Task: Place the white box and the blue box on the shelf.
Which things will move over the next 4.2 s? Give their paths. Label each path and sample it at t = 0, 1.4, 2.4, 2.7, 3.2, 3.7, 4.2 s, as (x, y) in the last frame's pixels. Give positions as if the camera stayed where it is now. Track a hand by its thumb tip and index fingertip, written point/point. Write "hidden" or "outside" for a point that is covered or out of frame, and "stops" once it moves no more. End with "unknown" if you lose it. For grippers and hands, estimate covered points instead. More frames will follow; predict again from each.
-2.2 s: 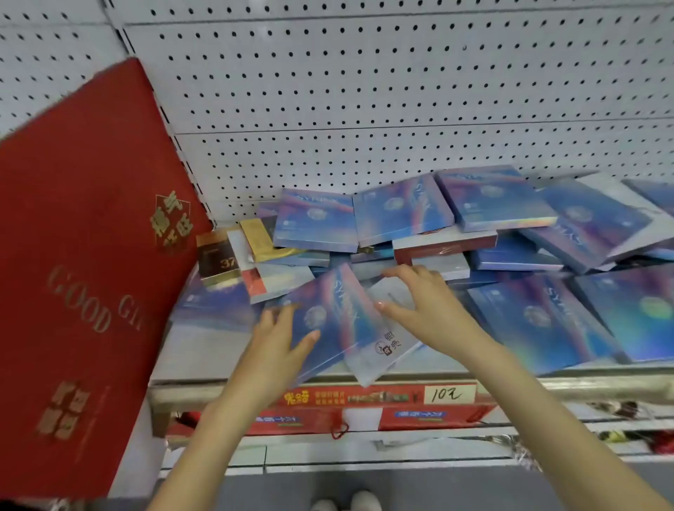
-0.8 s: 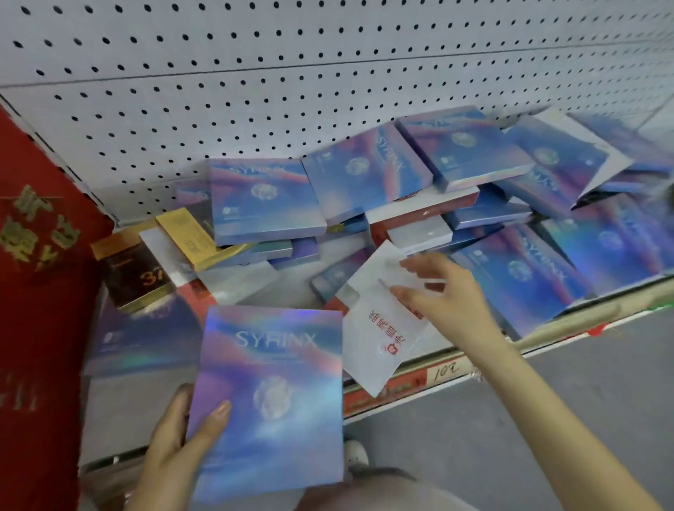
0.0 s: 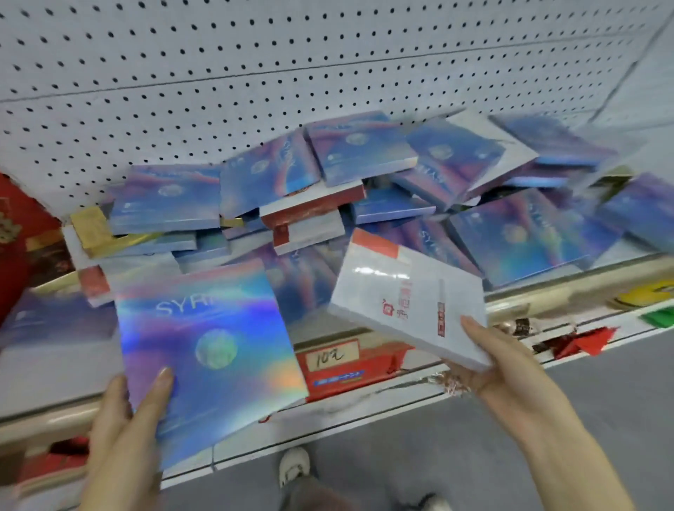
blue holographic SYRINX box: (211, 356) outside outside outside outside outside outside
white box with red corner: (411, 298) outside outside outside outside stops
left hand: (169, 361)/(169, 370) outside outside outside outside outside outside
right hand: (459, 326)/(441, 315) outside outside outside outside outside outside

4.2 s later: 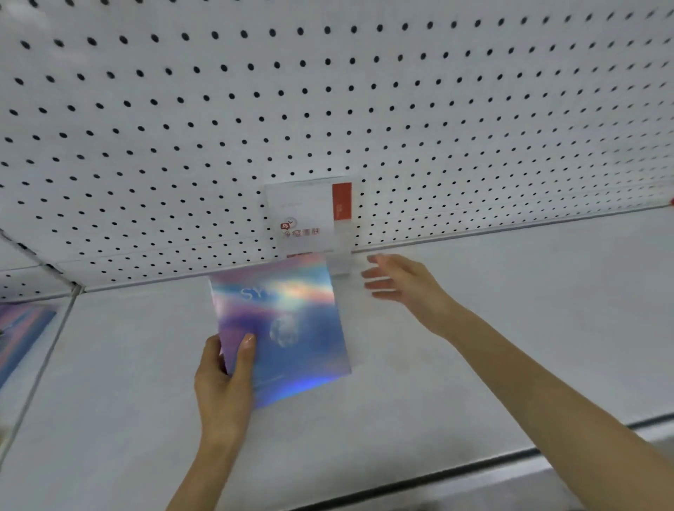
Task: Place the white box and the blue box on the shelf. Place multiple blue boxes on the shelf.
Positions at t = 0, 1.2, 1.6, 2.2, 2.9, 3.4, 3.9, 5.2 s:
blue holographic SYRINX box: (281, 329) outside stops
left hand: (246, 342)/(244, 352) (638, 200)/(632, 202) (644, 195)/(627, 202) outside/(633, 330) outside outside outside outside
right hand: (376, 260)/(367, 262) outside (668, 205)/outside outside outside outside outside outside

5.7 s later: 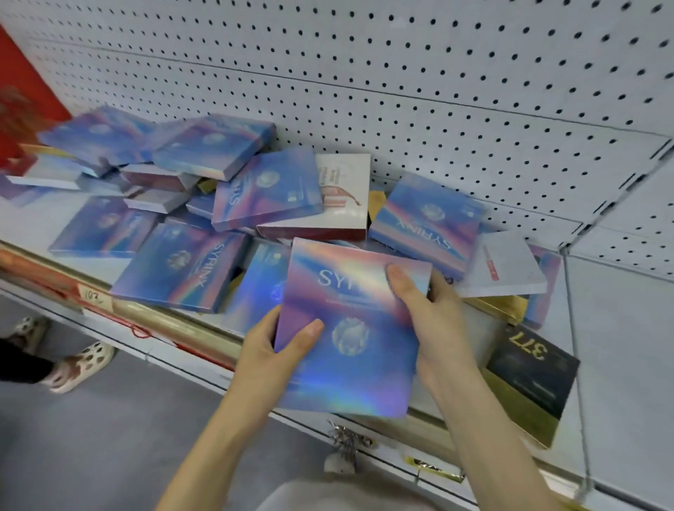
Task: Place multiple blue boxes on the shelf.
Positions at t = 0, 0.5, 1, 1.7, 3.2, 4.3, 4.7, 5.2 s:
blue holographic SYRINX box: (352, 328) (209, 311) (191, 299) (297, 340) outside outside outside outside
blue holographic SYRINX box: (258, 284) (258, 284) (291, 299) (390, 442) hidden outside outside outside
left hand: (323, 324)/(320, 316) (183, 309)/(184, 306) (160, 292)/(168, 284) (274, 307)/(277, 310) unknown
right hand: (384, 268)/(392, 264) (322, 303)/(326, 293) (317, 302)/(346, 292) (501, 454)/(505, 437) unknown

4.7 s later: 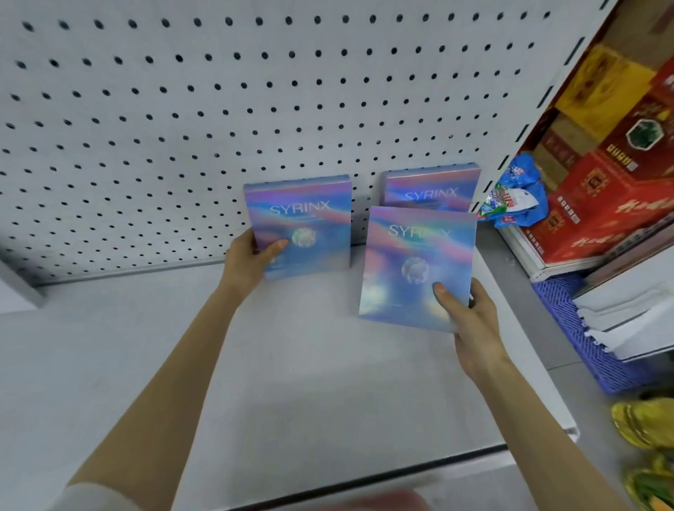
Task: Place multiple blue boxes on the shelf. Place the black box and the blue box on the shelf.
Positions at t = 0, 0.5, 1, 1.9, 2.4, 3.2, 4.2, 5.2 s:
blue holographic SYRINX box: (417, 269) (454, 246) (448, 228) stops
left hand: (284, 241)/(277, 234) (277, 258)/(261, 255) (423, 264)/(395, 241) (371, 364)/(364, 343) outside outside outside outside
right hand: (434, 287)/(443, 274) (475, 266)/(473, 249) (461, 243)/(466, 227) (444, 311)/(454, 280) outside outside outside outside

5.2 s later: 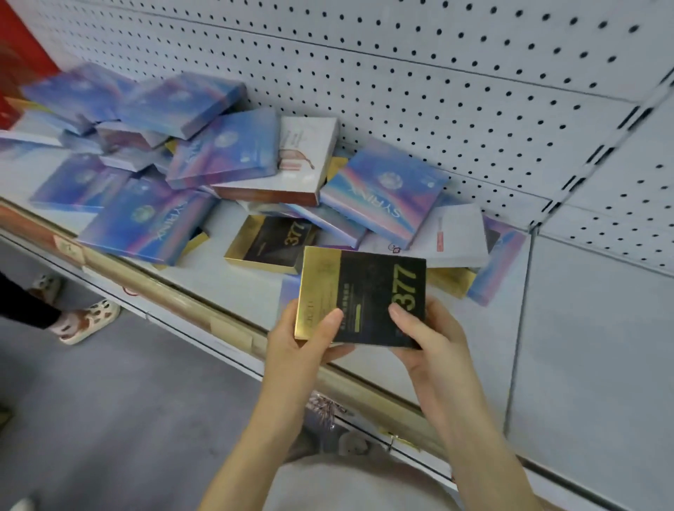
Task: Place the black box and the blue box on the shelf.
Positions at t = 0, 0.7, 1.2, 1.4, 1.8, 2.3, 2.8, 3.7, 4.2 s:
black and gold 377 box: (361, 297) (123, 216) (149, 174) (168, 174) (142, 187) (165, 251) outside outside outside
blue holographic SYRINX box: (226, 148) (226, 148) (221, 143) (217, 150) (195, 179) (240, 301) hidden outside outside
left hand: (338, 312)/(335, 295) (98, 201)/(116, 196) (148, 158)/(155, 160) (174, 161)/(181, 169) (149, 186)/(160, 192) (191, 306)/(191, 262) outside outside outside
right hand: (388, 308)/(393, 291) (202, 187)/(202, 184) (239, 140)/(275, 134) (246, 145)/(275, 143) (228, 202)/(242, 183) (279, 364)/(333, 326) outside outside outside

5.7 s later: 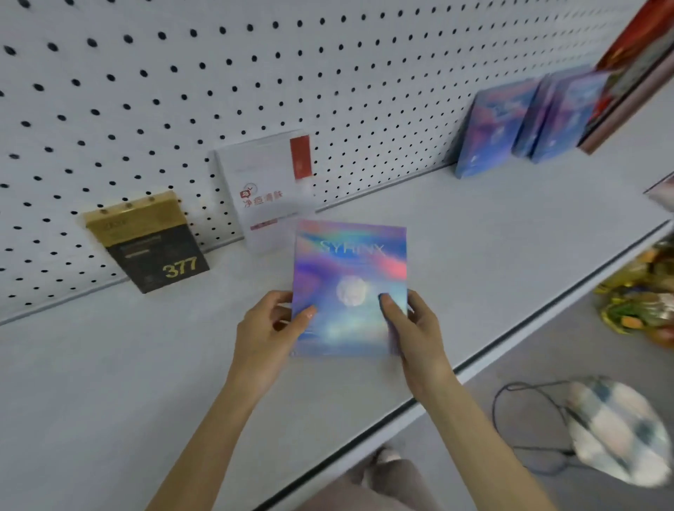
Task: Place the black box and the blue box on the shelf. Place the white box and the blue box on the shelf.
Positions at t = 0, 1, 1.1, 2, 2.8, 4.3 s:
blue holographic SYRINX box: (350, 289) (545, 129) (532, 125) (557, 139) hidden hidden
left hand: (316, 312)/(305, 306) (478, 178)/(474, 171) (468, 172)/(463, 167) (449, 338)/(423, 329) outside unknown
right hand: (380, 298)/(378, 293) (512, 155)/(529, 152) (502, 150)/(512, 147) (459, 279)/(452, 263) outside unknown

